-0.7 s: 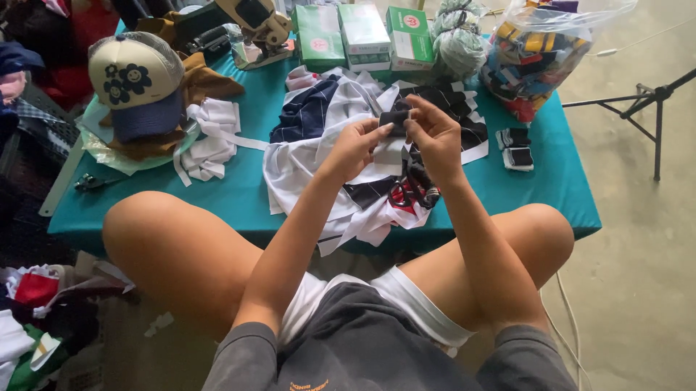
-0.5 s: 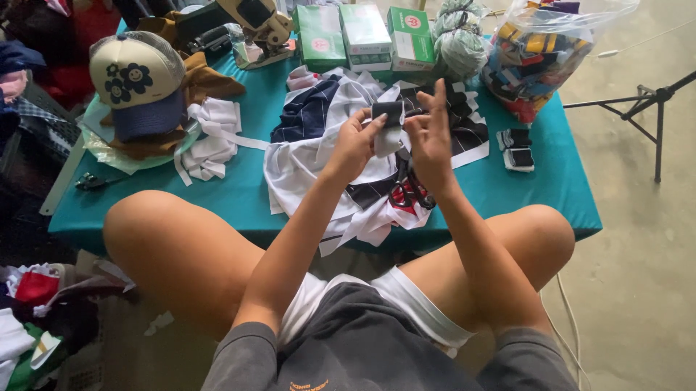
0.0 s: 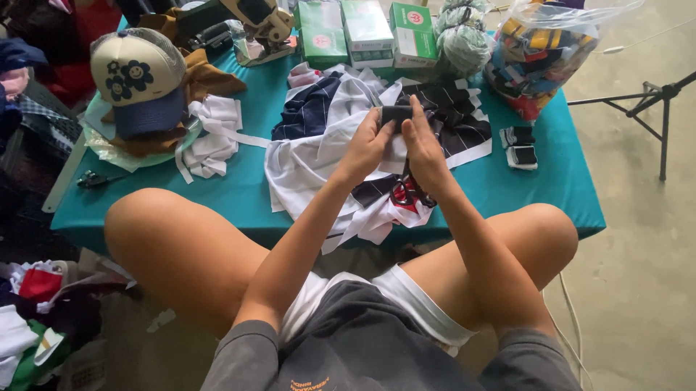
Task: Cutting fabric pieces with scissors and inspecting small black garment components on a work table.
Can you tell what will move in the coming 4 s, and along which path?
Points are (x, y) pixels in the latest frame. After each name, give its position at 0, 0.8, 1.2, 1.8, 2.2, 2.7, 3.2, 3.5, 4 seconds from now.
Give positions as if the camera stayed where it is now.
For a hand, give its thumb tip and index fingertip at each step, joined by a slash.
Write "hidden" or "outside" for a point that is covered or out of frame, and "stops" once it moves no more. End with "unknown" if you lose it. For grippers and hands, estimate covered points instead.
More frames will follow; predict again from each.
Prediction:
small black fabric piece with white backing: (396, 115) (385, 137) (386, 130) (386, 138) (394, 138) (393, 141) (406, 131) (498, 129) (529, 150)
left hand: (393, 120)/(397, 115) (374, 111)/(385, 121) (385, 133)/(383, 112) (382, 126)/(375, 106) (392, 124)/(386, 107) (390, 127)/(386, 136) (388, 138)/(379, 134) (380, 164)/(375, 153) (379, 164)/(376, 157)
right hand: (408, 119)/(413, 93) (400, 130)/(391, 119) (394, 133)/(393, 126) (409, 135)/(398, 133) (400, 127)/(397, 127) (398, 129)/(392, 131) (417, 122)/(412, 122) (505, 115)/(503, 113) (538, 139)/(539, 151)

